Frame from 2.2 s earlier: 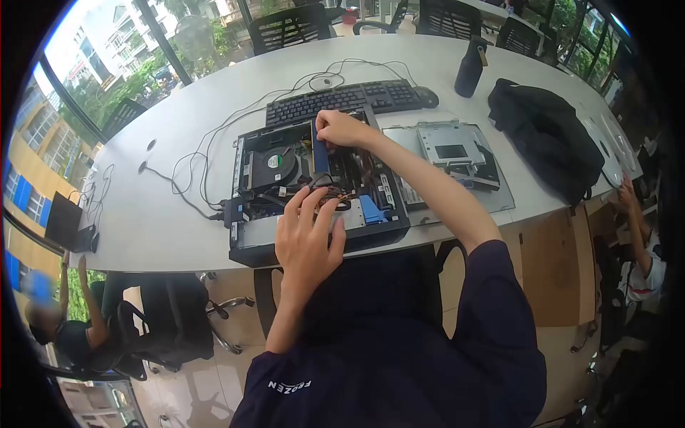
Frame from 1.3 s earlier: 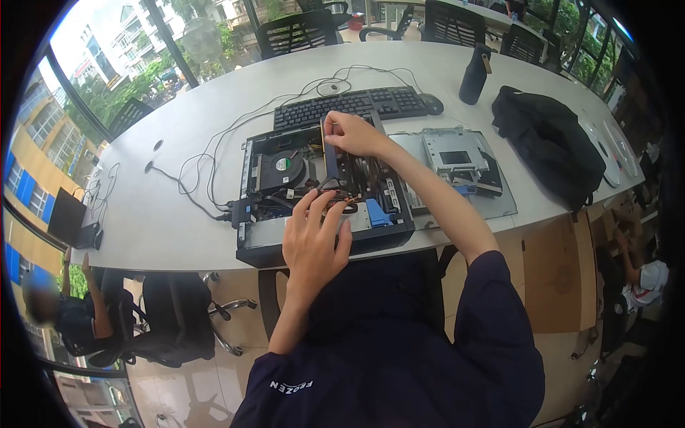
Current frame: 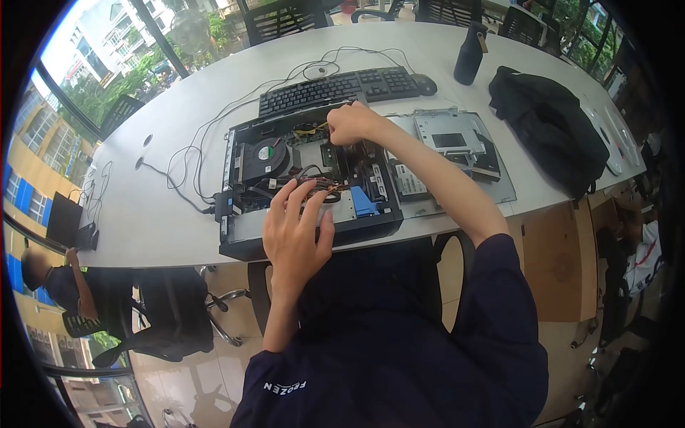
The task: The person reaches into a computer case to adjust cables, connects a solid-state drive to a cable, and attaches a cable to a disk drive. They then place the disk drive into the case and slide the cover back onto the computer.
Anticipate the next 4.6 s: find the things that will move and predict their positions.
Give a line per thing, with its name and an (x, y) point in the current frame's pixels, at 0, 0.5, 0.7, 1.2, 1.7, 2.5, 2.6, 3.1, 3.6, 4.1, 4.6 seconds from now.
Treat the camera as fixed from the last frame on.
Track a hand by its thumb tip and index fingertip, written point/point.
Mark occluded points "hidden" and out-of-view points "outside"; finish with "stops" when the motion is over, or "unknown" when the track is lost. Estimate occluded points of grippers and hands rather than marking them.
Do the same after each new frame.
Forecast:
right hand: (342, 138)/(342, 141) (340, 139)/(341, 139) (339, 139)/(340, 140) (341, 139)/(338, 141) (340, 140)/(337, 126) (334, 157)/(340, 138) (333, 157)/(341, 140) (342, 172)/(333, 126) (344, 172)/(328, 116) (344, 175)/(334, 122) (347, 176)/(331, 121)

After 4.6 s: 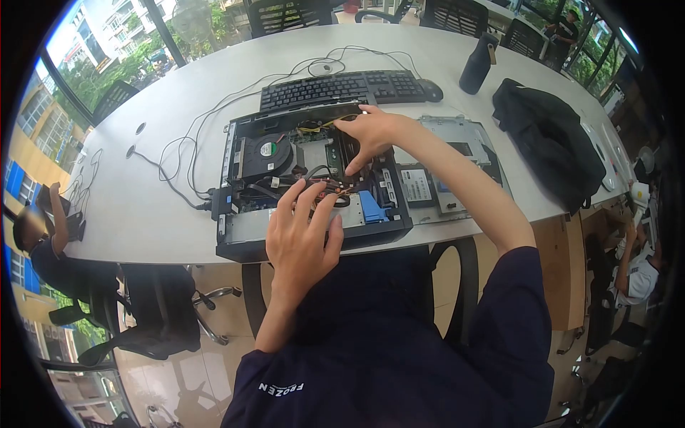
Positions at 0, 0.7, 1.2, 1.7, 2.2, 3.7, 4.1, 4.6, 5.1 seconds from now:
multicolored drive cables with black connectors: (338, 190) (338, 190) (338, 190) (338, 191) (337, 192) (330, 193) (327, 196) stops
right hand: (353, 178)/(338, 121) (353, 181)/(337, 126) (354, 176)/(334, 126) (355, 179)/(339, 128) (355, 179)/(340, 129) (344, 151)/(347, 148) (342, 162)/(346, 151) (343, 156)/(348, 147) (340, 164)/(338, 143)

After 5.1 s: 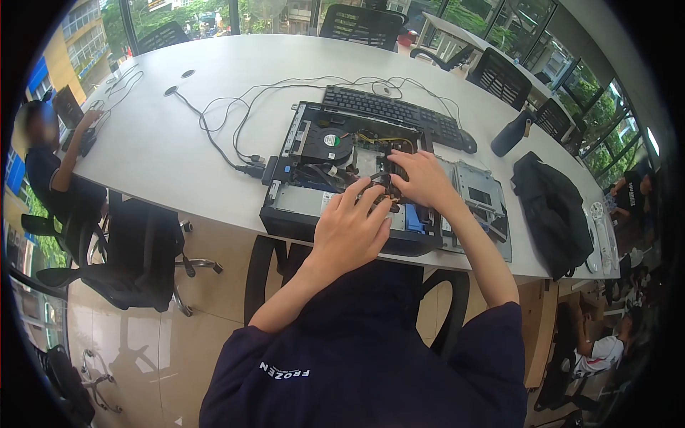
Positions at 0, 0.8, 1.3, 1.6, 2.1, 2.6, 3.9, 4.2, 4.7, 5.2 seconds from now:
right hand: (393, 176)/(393, 158) (396, 170)/(394, 151) (403, 152)/(390, 138) (405, 152)/(392, 137) (401, 177)/(393, 158) (401, 198)/(405, 180) (393, 162)/(395, 153) (393, 162)/(395, 153) (389, 158)/(396, 150) (388, 159)/(395, 155)

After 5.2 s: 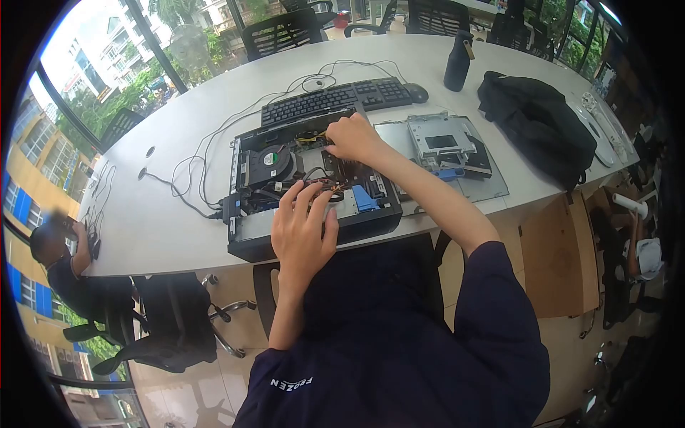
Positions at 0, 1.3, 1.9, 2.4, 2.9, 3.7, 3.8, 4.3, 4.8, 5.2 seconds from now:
right hand: (330, 150)/(336, 143) (335, 143)/(331, 142) (334, 147)/(330, 145) (337, 151)/(328, 149) (342, 128)/(333, 130) (465, 176)/(473, 156) stops

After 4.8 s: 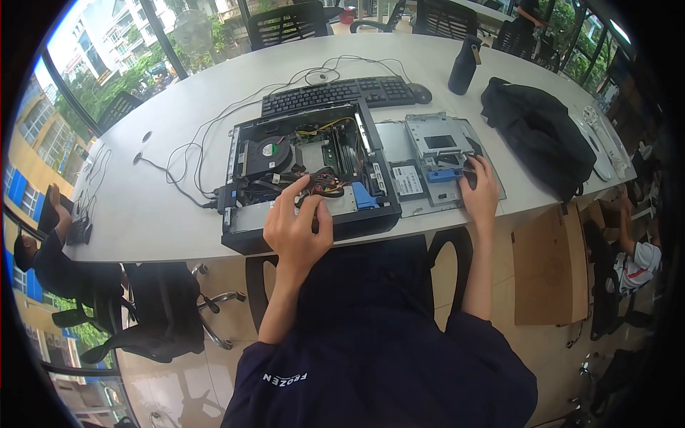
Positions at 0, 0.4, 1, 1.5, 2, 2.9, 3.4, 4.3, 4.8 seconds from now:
black Lexar solid-state drive: (407, 181) (407, 181) (402, 181) (398, 179) (398, 168) (404, 169) (362, 155) stops
left hand: (319, 204)/(319, 199) (319, 205)/(319, 200) (319, 205)/(319, 202) (318, 204)/(318, 201) (318, 205)/(318, 201) (320, 202)/(319, 186) (316, 186)/(303, 165) (303, 204)/(314, 170) (309, 201)/(301, 163)
right hand: (464, 178)/(472, 159) (464, 177)/(472, 159) (410, 202)/(396, 174) (399, 204)/(386, 160) (398, 190)/(392, 147) (406, 177)/(394, 130) (363, 159)/(359, 142) (371, 151)/(377, 133) (373, 148)/(379, 132)

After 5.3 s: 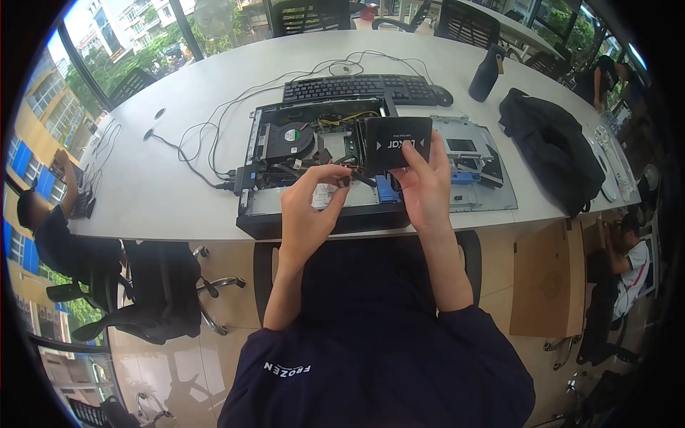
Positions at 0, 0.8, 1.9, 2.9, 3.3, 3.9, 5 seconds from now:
black Lexar solid-state drive: (398, 143) (394, 152) (440, 182) (433, 189) stops
metal drive cage with blue latch: (460, 146) (460, 146) (460, 146) (460, 146) (461, 146) (467, 113) (367, 115)
multicolored drive cables with black connectors: (347, 177) (352, 171) (361, 176) (352, 171) (356, 168) (352, 171) (338, 175)
left hand: (343, 186)/(343, 170) (382, 204)/(383, 191) (367, 193)/(371, 179) (357, 195)/(361, 181) (360, 190)/(354, 177) (356, 191)/(352, 178) (351, 198)/(352, 192)
right hand: (407, 142)/(414, 124) (405, 136)/(403, 120) (444, 173)/(451, 159) (473, 164)/(472, 149) (456, 160)/(458, 148) (478, 97)/(472, 96) (370, 117)/(366, 101)

